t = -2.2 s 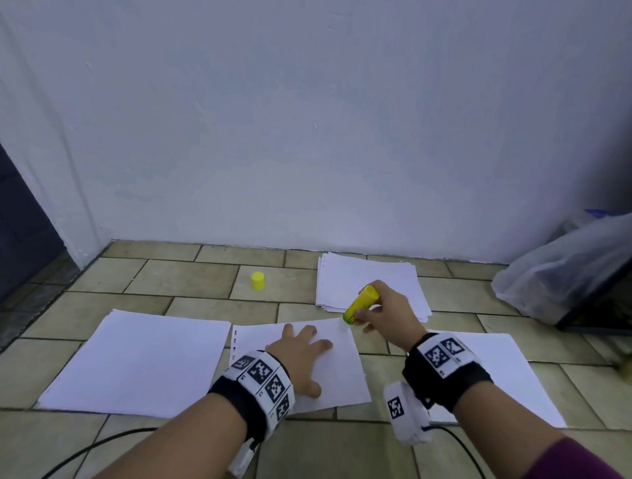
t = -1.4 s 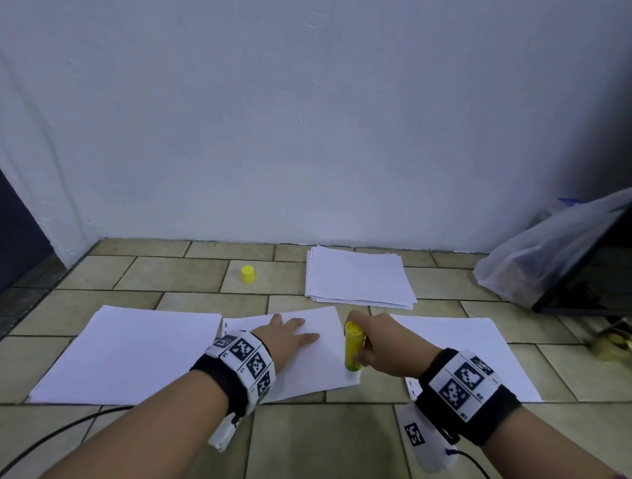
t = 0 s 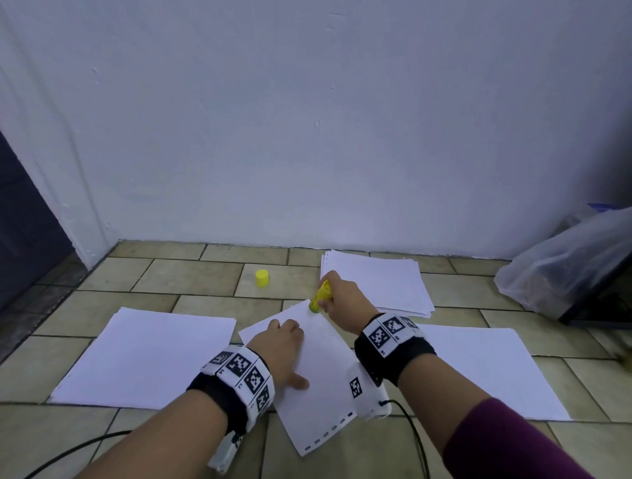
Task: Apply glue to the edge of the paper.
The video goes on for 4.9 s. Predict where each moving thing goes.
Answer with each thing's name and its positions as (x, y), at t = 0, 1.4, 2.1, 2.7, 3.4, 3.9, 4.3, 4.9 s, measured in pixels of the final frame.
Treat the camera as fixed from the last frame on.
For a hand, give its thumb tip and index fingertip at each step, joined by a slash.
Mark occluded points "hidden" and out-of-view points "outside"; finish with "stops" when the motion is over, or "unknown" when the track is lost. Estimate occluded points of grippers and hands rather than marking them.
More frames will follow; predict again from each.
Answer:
yellow glue stick: (321, 296) (359, 307) (360, 331) (365, 312) (315, 302) (385, 341) (390, 286) (304, 277)
white perforated paper sheet: (311, 371) (302, 385) (303, 385) (313, 396) (324, 378) (324, 377) (329, 370) (325, 363)
left hand: (308, 383)/(299, 335) (311, 387)/(315, 343) (311, 386)/(318, 342) (312, 389)/(309, 346) (312, 364)/(300, 333) (287, 359)/(306, 331) (297, 379)/(294, 327) (282, 380)/(291, 324)
right hand: (324, 301)/(322, 286) (350, 305)/(359, 298) (357, 334)/(356, 316) (360, 307)/(367, 298) (313, 307)/(312, 293) (382, 343)/(374, 327) (390, 287)/(395, 290) (302, 287)/(306, 272)

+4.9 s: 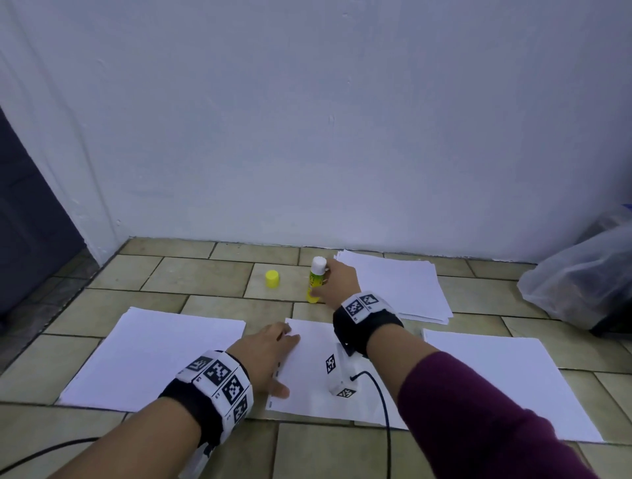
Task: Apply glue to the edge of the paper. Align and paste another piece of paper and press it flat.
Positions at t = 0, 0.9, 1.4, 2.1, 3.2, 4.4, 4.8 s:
white perforated paper sheet: (506, 381) (506, 381) (514, 389) (376, 374) (359, 370) (354, 367) (354, 367)
left hand: (292, 387)/(302, 328) (298, 390)/(298, 331) (299, 389)/(304, 335) (297, 391)/(308, 338) (299, 401)/(296, 337) (298, 400)/(288, 327) (293, 416)/(289, 329)
right hand: (313, 289)/(318, 274) (449, 385)/(455, 342) (483, 361)/(489, 369) (347, 349)/(343, 329) (305, 384)/(313, 353) (299, 384)/(311, 354) (309, 366)/(311, 353)

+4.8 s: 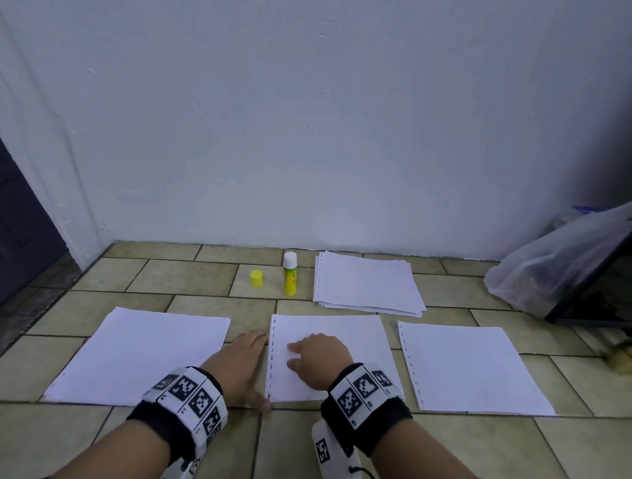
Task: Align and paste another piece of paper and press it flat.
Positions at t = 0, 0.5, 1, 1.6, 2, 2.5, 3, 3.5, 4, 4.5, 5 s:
white perforated paper sheet: (333, 356) (331, 355) (331, 356) (330, 357) (330, 357) (329, 388) (330, 386) (329, 380) (341, 382) (329, 366) (325, 367)
left hand: (276, 404)/(272, 324) (278, 390)/(272, 326) (274, 381)/(278, 315) (269, 389)/(273, 323) (270, 389)/(276, 323) (311, 379)/(323, 348) (309, 385)/(295, 319) (307, 392)/(289, 322) (307, 379)/(290, 338) (292, 390)/(279, 323) (291, 391)/(279, 325)
right hand: (292, 357)/(294, 346) (294, 371)/(290, 340) (291, 374)/(291, 339) (304, 358)/(309, 320) (345, 353)/(369, 322) (340, 357)/(343, 334) (303, 367)/(299, 329) (317, 359)/(328, 316) (326, 365)/(323, 329) (292, 375)/(286, 329) (334, 365)/(354, 326)

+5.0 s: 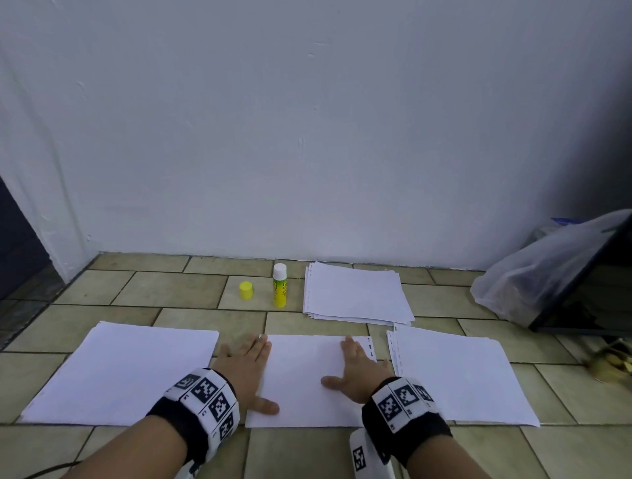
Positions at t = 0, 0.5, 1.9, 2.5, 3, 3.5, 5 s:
white perforated paper sheet: (315, 379) (313, 396) (308, 385) (312, 385) (313, 379) (320, 373) (354, 290)
left hand: (280, 405)/(269, 337) (289, 391)/(299, 356) (267, 369)/(278, 356) (271, 392)/(264, 338) (271, 392)/(264, 339) (274, 387)/(262, 339) (270, 391)/(266, 338)
right hand: (324, 378)/(344, 337) (324, 377)/(319, 348) (318, 396)/(295, 350) (342, 416)/(358, 333) (342, 396)/(354, 322) (370, 396)/(357, 378) (382, 292)/(385, 282)

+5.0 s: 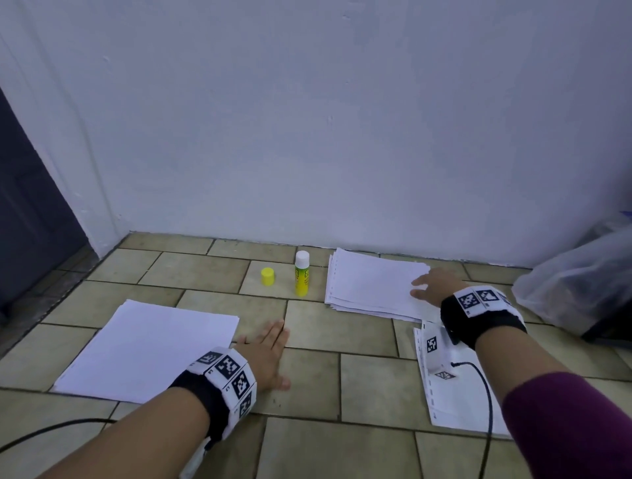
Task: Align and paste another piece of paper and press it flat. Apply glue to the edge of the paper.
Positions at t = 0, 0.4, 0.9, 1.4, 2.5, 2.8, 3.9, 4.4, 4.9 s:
yellow glue stick: (302, 273) (302, 273) (302, 273) (302, 273) (302, 273) (302, 273) (378, 297) (355, 307) (380, 363)
white perforated paper sheet: (151, 350) (151, 350) (151, 350) (155, 355) (304, 360) (305, 361) (307, 366) (307, 367) (311, 369)
left hand: (288, 382)/(286, 327) (289, 378)/(286, 326) (274, 351)/(263, 334) (205, 371)/(222, 347) (303, 380)/(332, 342) (302, 380)/(327, 345) (318, 392)/(329, 345) (320, 392)/(329, 345) (295, 361)/(330, 342)
right hand: (411, 286)/(415, 276) (438, 395)/(434, 331) (436, 396)/(435, 331) (437, 396)/(440, 332) (415, 351)/(411, 352) (338, 290)/(342, 281) (373, 306)/(384, 286) (355, 313)/(353, 295) (379, 368)/(369, 348)

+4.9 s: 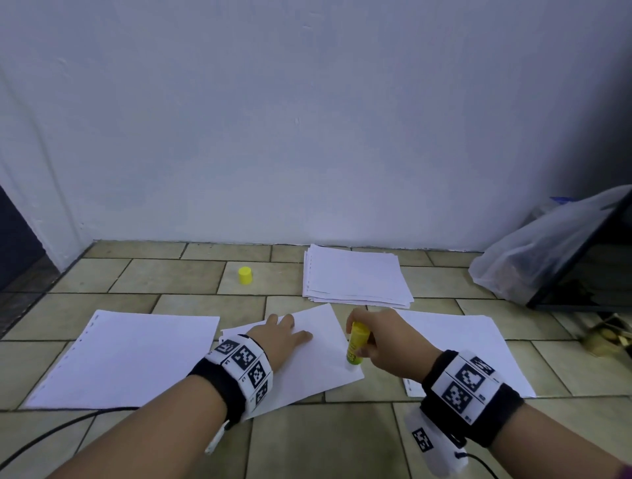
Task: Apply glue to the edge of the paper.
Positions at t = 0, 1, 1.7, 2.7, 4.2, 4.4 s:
yellow glue stick: (357, 343) (321, 292) (355, 337) (344, 292) (340, 300) (326, 296)
white perforated paper sheet: (293, 358) (311, 373) (311, 373) (294, 379) (302, 381) (309, 375)
left hand: (277, 351)/(310, 332) (293, 384)/(298, 339) (290, 383)/(306, 337) (285, 390)/(303, 346) (295, 383)/(295, 339) (293, 377)/(293, 334)
right hand: (357, 348)/(346, 331) (321, 294)/(319, 281) (357, 338)/(343, 326) (341, 294)/(341, 280) (339, 299)/(338, 289) (324, 298)/(323, 285)

